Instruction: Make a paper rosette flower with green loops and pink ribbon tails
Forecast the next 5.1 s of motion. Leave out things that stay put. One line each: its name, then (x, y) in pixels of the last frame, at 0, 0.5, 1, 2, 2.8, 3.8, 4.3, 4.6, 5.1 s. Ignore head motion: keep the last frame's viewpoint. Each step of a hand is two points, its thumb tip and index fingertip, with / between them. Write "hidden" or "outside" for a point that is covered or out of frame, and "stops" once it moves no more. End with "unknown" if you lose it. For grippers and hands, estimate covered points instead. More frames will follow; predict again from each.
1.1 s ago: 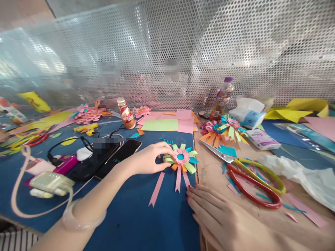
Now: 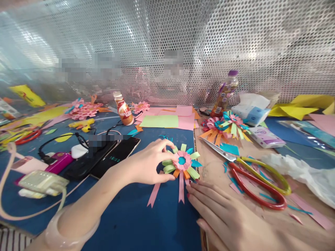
paper rosette with green loops: (182, 161) (181, 161) (182, 161) (180, 161) (174, 161) (168, 162) stops
pink paper ribbon tail: (188, 185) (189, 189) (190, 188) (189, 188) (180, 191) (175, 190) (176, 192) stops
pink paper ribbon tail: (154, 192) (154, 192) (154, 192) (155, 190) (160, 186) (159, 189) stops
left hand: (173, 178)/(179, 166) (175, 178)/(186, 172) (175, 179)/(186, 172) (153, 211)/(160, 190) (155, 203)/(164, 186) (155, 206)/(163, 188) (156, 207)/(163, 188) stops
right hand: (200, 219)/(188, 199) (205, 218)/(194, 209) (206, 217)/(194, 207) (189, 168)/(188, 169) (183, 171)/(182, 170) (177, 177)/(176, 176) (177, 179)/(175, 177) (179, 173)/(177, 174) (176, 179)/(169, 175)

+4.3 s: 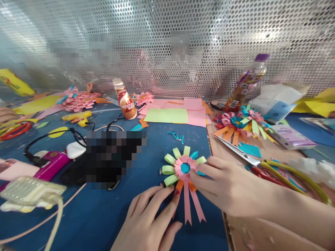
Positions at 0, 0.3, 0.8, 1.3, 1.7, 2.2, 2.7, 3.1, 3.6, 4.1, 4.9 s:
paper rosette with green loops: (185, 168) (185, 168) (185, 169) (185, 169) (186, 171) (189, 172) (191, 151) (219, 157) (219, 164) (224, 181) (224, 180)
pink paper ribbon tail: (197, 205) (197, 206) (196, 206) (197, 207) (197, 211) (197, 210) (215, 171) (230, 139) (225, 131) (242, 149) (239, 149)
pink paper ribbon tail: (176, 202) (176, 202) (176, 202) (175, 201) (174, 204) (175, 200) (185, 166) (194, 139) (199, 133) (211, 148) (208, 145)
left hand: (173, 221)/(180, 198) (174, 222)/(180, 198) (172, 223)/(180, 198) (168, 213)/(173, 194) (163, 189)/(168, 178) (173, 187)/(181, 170) (183, 157)/(183, 153) (205, 148)/(205, 151) (220, 158)/(213, 153) (224, 170)/(218, 164) (227, 167)/(217, 157)
right hand: (198, 189)/(193, 184) (201, 183)/(197, 182) (196, 189)/(186, 182) (197, 189)/(186, 185) (224, 177)/(207, 168) (219, 179)/(202, 167) (237, 156)/(225, 143) (237, 157)/(223, 145) (235, 161)/(219, 158) (240, 156)/(231, 159) (235, 171)/(224, 162)

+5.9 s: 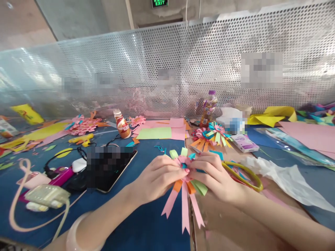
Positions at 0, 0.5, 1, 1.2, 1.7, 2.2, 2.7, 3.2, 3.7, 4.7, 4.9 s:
paper rosette with green loops: (184, 167) (189, 167) (168, 151) (168, 151) (168, 153) (168, 153) (176, 161) (182, 154) (188, 147) (183, 152) (183, 153)
pink paper ribbon tail: (196, 209) (202, 201) (181, 168) (179, 169) (180, 173) (178, 174) (181, 182) (188, 180) (191, 171) (188, 175) (188, 175)
pink paper ribbon tail: (170, 203) (179, 194) (167, 173) (166, 174) (166, 176) (166, 175) (169, 181) (174, 176) (178, 169) (175, 175) (175, 176)
left hand: (176, 181)/(189, 173) (169, 149)/(177, 154) (163, 149)/(163, 145) (167, 152)/(163, 145) (169, 156)/(164, 147) (168, 157)/(164, 145) (177, 163)/(169, 146) (170, 150)/(169, 142) (181, 166)/(176, 148) (181, 159)/(176, 148) (182, 160)/(176, 149)
right hand: (197, 179)/(188, 176) (204, 178)/(197, 181) (195, 163)/(192, 157) (182, 168)/(183, 171) (180, 172)/(183, 178) (181, 171)/(181, 174) (180, 168)/(173, 167) (185, 160)/(180, 161) (191, 153)/(186, 155) (186, 158)/(183, 162) (187, 159)/(183, 161)

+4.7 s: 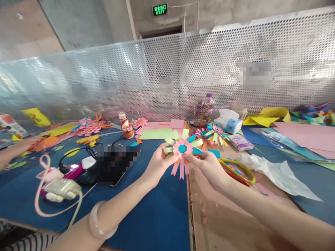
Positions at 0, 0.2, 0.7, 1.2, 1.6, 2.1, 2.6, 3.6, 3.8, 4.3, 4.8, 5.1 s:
paper rosette with green loops: (182, 149) (182, 149) (182, 150) (182, 150) (182, 150) (179, 148) (182, 152) (167, 139) (168, 139) (166, 140) (165, 144) (154, 137)
pink paper ribbon tail: (187, 168) (187, 168) (187, 169) (187, 170) (188, 170) (184, 167) (185, 171) (170, 153) (170, 155) (170, 159) (171, 162) (161, 152)
pink paper ribbon tail: (175, 168) (176, 169) (175, 170) (176, 170) (176, 171) (173, 168) (175, 169) (161, 152) (162, 155) (159, 158) (161, 162) (151, 154)
left hand: (181, 154)/(176, 145) (181, 154)/(176, 146) (181, 155)/(177, 147) (182, 156)/(176, 146) (182, 156)/(176, 146) (179, 154)/(175, 145) (181, 156)/(177, 148) (159, 139)/(159, 133) (155, 136)/(167, 138) (156, 140)/(172, 144) (162, 148)/(167, 143) (150, 141)/(152, 139)
right hand: (185, 153)/(183, 157) (186, 153)/(182, 157) (185, 155)/(185, 161) (184, 155)/(186, 162) (185, 155)/(183, 158) (187, 151)/(182, 152) (185, 155)/(183, 157) (168, 145)/(168, 142) (169, 144)/(169, 143) (167, 147)/(167, 143) (171, 141)/(169, 142) (181, 136)/(178, 138)

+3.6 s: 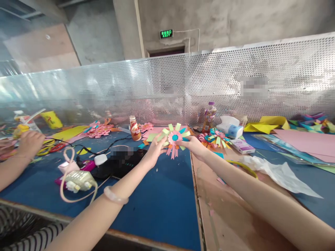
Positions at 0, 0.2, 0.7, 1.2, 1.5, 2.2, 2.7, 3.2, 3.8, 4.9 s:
paper rosette with green loops: (175, 138) (175, 139) (174, 139) (173, 143) (163, 136) (159, 139) (161, 142) (162, 143) (161, 143) (174, 149)
pink paper ribbon tail: (177, 151) (177, 153) (177, 156) (178, 159) (168, 151) (164, 154) (163, 158) (163, 158) (162, 158) hidden
pink paper ribbon tail: (169, 150) (169, 153) (168, 155) (169, 158) (160, 152) (155, 154) (155, 157) (155, 157) (154, 156) (165, 163)
left hand: (167, 138)/(167, 134) (164, 135)/(174, 138) (166, 138)/(179, 142) (171, 145)/(175, 142) (159, 140)/(161, 138) (155, 141)/(157, 138) (157, 144)/(159, 141) (158, 144)/(161, 142) (158, 144)/(163, 142) (173, 150)/(172, 151)
right hand: (176, 143)/(175, 142) (176, 142)/(176, 142) (175, 144)/(175, 142) (179, 139)/(176, 141) (187, 137)/(184, 140) (170, 148)/(169, 146) (172, 148)/(172, 148) (170, 151)/(171, 150) unknown

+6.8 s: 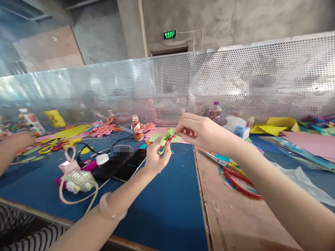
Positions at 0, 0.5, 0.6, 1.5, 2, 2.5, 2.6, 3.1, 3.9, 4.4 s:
paper rosette with green loops: (168, 140) (168, 140) (168, 140) (170, 140) (175, 142) (177, 144) stops
left hand: (169, 145)/(172, 135) (169, 144)/(172, 135) (170, 145)/(172, 135) (171, 145)/(170, 138) (174, 144)/(174, 138) (175, 144)/(176, 139) stops
right hand: (179, 134)/(176, 136) (180, 133)/(178, 135) (180, 133)/(178, 136) (178, 132)/(178, 135) (181, 131)/(181, 133) (182, 132)/(182, 135) (182, 132)/(182, 134) (182, 131)/(182, 134) stops

